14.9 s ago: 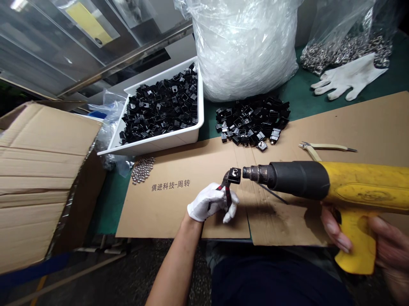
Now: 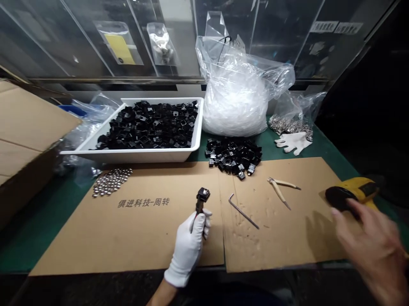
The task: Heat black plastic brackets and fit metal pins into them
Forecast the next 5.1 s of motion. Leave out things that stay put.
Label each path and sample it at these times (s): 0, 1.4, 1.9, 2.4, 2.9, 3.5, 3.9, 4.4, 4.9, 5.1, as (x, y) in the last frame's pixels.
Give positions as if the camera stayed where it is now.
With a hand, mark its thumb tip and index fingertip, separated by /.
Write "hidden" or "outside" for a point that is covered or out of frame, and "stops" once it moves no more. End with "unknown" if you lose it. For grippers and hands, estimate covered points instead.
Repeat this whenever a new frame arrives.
yellow and black heat gun: (353, 193) (338, 198) stops
dark red-handled pliers: (199, 212) (210, 236) (211, 238) (214, 241) (220, 245) (223, 238) (220, 234) (218, 230) (222, 232) (223, 233)
metal hex key: (242, 212) (245, 219) (243, 225) (246, 232) (248, 232) (244, 224) (238, 219) (234, 219) (240, 222) (243, 222)
black plastic bracket: (203, 195) (225, 225) (227, 229) (230, 232) (232, 230) (228, 221) (224, 217) (221, 214) (226, 217) (228, 219)
small metal pin: (204, 192) (229, 224) (231, 228) (235, 231) (237, 230) (232, 220) (228, 216) (224, 214) (230, 216) (232, 218)
left hand: (203, 213)/(210, 217) (214, 238)/(218, 252) (214, 241)/(215, 259) (218, 245)/(214, 265) (222, 245)/(226, 271) (221, 235)/(231, 259) (219, 231)/(230, 253) (217, 229)/(228, 251) (222, 233)/(232, 255) (223, 234)/(230, 256)
right hand: (331, 214)/(343, 197) (252, 231)/(243, 217) (251, 236)/(241, 224) (253, 243)/(242, 230) (253, 244)/(244, 236) (249, 229)/(243, 227) (241, 224)/(237, 224) (237, 226)/(235, 222) (242, 229)/(241, 226) (247, 229)/(243, 227)

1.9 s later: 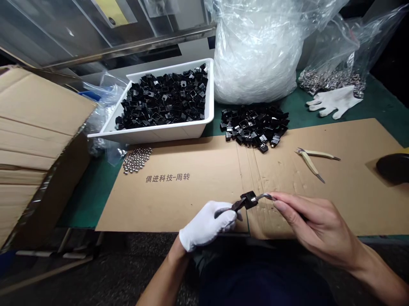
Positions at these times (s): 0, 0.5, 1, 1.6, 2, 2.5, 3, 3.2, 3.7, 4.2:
dark red-handled pliers: (233, 208) (236, 210) (242, 214) (245, 208) (242, 204) (239, 201) (243, 203) (244, 204) (243, 208) (243, 209)
metal hex key: (269, 196) (272, 204) (274, 204) (268, 196) (261, 191) (256, 191) (263, 193) (267, 194) (274, 196) (277, 196)
black plastic bracket: (249, 200) (253, 203) (255, 201) (250, 192) (244, 188) (241, 186) (247, 189) (249, 190) (254, 196) (257, 198)
small metal pin: (254, 199) (258, 202) (260, 202) (254, 192) (249, 188) (245, 185) (251, 188) (254, 189) (260, 195) (264, 196)
left hand: (237, 211)/(238, 226) (241, 215)/(237, 231) (245, 215)/(250, 237) (243, 205)/(254, 226) (240, 201)/(252, 222) (238, 200)/(250, 220) (244, 204)/(254, 223) (245, 204)/(253, 224) (248, 212)/(247, 233) (249, 214)/(241, 234)
right hand: (279, 208)/(268, 196) (281, 214)/(269, 202) (282, 215)/(271, 208) (275, 201)/(267, 198) (265, 196)/(260, 195) (261, 197)/(257, 194) (267, 200)/(264, 197) (272, 201)/(267, 199) (280, 202)/(272, 200) (282, 200)/(275, 201)

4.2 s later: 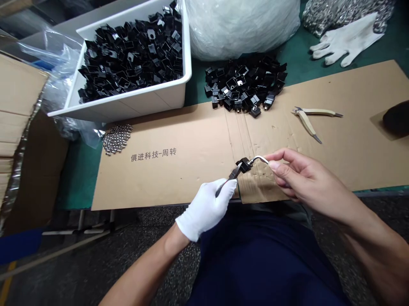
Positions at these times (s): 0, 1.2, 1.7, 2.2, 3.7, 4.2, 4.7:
dark red-handled pliers: (230, 178) (181, 177) (81, 209) (87, 209) (72, 112) (184, 125) (196, 113)
metal hex key: (265, 161) (225, 157) (128, 160) hidden hidden (250, 154) (253, 152)
black plastic bracket: (244, 165) (181, 159) (60, 205) (74, 203) hidden hidden hidden
small metal pin: (251, 162) (214, 156) (120, 163) hidden hidden hidden hidden
left hand: (236, 182)/(229, 201) (173, 177)/(196, 185) (73, 211)/(104, 198) (81, 213)/(107, 199) (80, 118)/(72, 116) (177, 136)/(173, 127) (195, 123)/(190, 117)
right hand: (269, 163)/(263, 166) (223, 156)/(228, 164) (126, 158)/(131, 165) unknown

